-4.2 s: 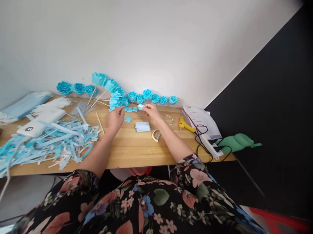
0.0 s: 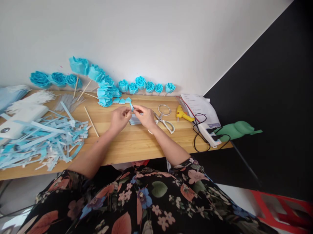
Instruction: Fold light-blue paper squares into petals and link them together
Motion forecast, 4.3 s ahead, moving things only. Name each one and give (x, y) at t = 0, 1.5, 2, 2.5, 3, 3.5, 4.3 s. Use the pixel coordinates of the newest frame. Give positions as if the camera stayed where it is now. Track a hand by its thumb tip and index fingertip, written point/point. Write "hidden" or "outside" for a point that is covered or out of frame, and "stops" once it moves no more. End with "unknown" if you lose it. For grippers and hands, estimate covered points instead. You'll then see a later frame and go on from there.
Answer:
left hand: (130, 112)/(132, 113) (130, 110)/(127, 112) (132, 111)/(132, 111) (131, 111)/(132, 112) (130, 112)/(132, 112) (129, 110)/(130, 112) (108, 110)/(106, 102)

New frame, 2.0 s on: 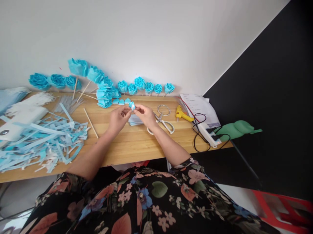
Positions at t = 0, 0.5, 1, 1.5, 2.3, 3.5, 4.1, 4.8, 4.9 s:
left hand: (131, 111)/(131, 112) (130, 112)/(132, 112) (129, 113)/(132, 113) (128, 111)/(129, 113) (107, 111)/(105, 103) (132, 107)/(131, 109) stops
right hand: (133, 111)/(131, 107) (133, 112)/(129, 108) (133, 112)/(129, 108) (133, 111)/(131, 107) (132, 110)/(131, 107) (139, 104)/(137, 107) (136, 106)/(134, 108) stops

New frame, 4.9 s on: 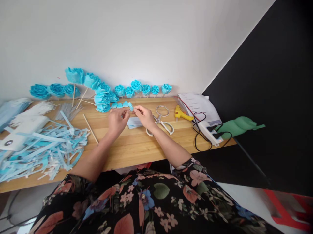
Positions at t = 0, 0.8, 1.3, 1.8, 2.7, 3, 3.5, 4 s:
light-blue folded paper petal cluster: (130, 107) (127, 109) (127, 113) (127, 113) (128, 109) (127, 109) (129, 111) (130, 111)
left hand: (128, 111)/(130, 113) (123, 110)/(123, 109) (128, 115)/(125, 117) (127, 115)/(125, 118) (126, 113)/(125, 116) (127, 115)/(128, 114) (128, 116)/(129, 116) (128, 115)/(129, 117)
right hand: (134, 109)/(132, 112) (131, 110)/(131, 113) (128, 114)/(130, 117) (130, 116)/(130, 118) (132, 111)/(133, 115) (130, 114)/(130, 117) stops

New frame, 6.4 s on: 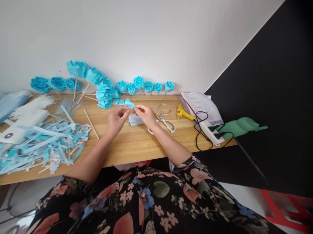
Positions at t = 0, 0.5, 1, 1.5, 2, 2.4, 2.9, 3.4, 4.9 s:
light-blue folded paper petal cluster: (130, 105) (128, 107) (131, 106) (132, 106) (132, 107) (130, 107) (130, 105) (124, 113) (133, 106)
left hand: (130, 110)/(128, 112) (130, 111)/(129, 111) (130, 112)/(130, 111) (130, 112)/(131, 112) (128, 112)/(130, 114) (125, 110)/(126, 112) (78, 123)/(76, 123) (119, 112)/(120, 114) (118, 111)/(118, 113)
right hand: (134, 108)/(133, 111) (133, 111)/(131, 112) (132, 112)/(131, 113) (133, 112)/(131, 112) (132, 112)/(130, 113) (133, 109)/(132, 112) (134, 108)/(134, 110) (128, 115)/(128, 117) (136, 107)/(136, 105)

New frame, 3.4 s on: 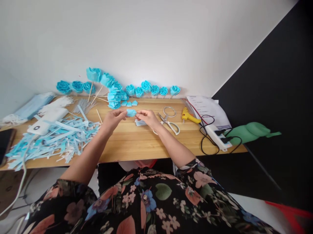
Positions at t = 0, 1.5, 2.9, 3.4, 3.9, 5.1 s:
light-blue folded paper petal cluster: (131, 113) (140, 107) (140, 112) (136, 114) (137, 115) (138, 110)
single light-blue folded paper petal: hidden (129, 115) (131, 112) (133, 115) (134, 115) (137, 111)
left hand: (127, 112)/(128, 114) (126, 112)/(126, 114) (132, 109)/(130, 109) (134, 110)/(134, 111) (135, 111)/(135, 111) (138, 111)/(135, 115)
right hand: (135, 115)/(135, 117) (142, 108)/(142, 106) (142, 110)/(140, 109) (138, 116)/(137, 109) (138, 115)/(137, 108) (141, 111)/(140, 105)

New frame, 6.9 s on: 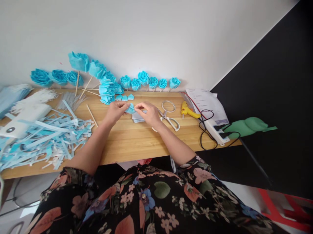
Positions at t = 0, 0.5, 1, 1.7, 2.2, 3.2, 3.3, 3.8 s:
light-blue folded paper petal cluster: (130, 109) (127, 107) (126, 105) (131, 111) (132, 110) (136, 105) stops
single light-blue folded paper petal: (132, 110) (130, 116) (127, 123) (133, 111) (134, 111) (137, 107) stops
left hand: (130, 104)/(129, 110) (126, 101)/(126, 108) (126, 100)/(125, 107) (132, 105)/(129, 111) (132, 103)/(130, 111) (134, 109)/(131, 112) stops
right hand: (135, 109)/(134, 109) (132, 113)/(132, 115) (130, 119)/(130, 120) (135, 111)/(135, 104) (136, 109)/(136, 108) (137, 106)/(139, 108) (137, 106)/(141, 109) (139, 105)/(142, 108)

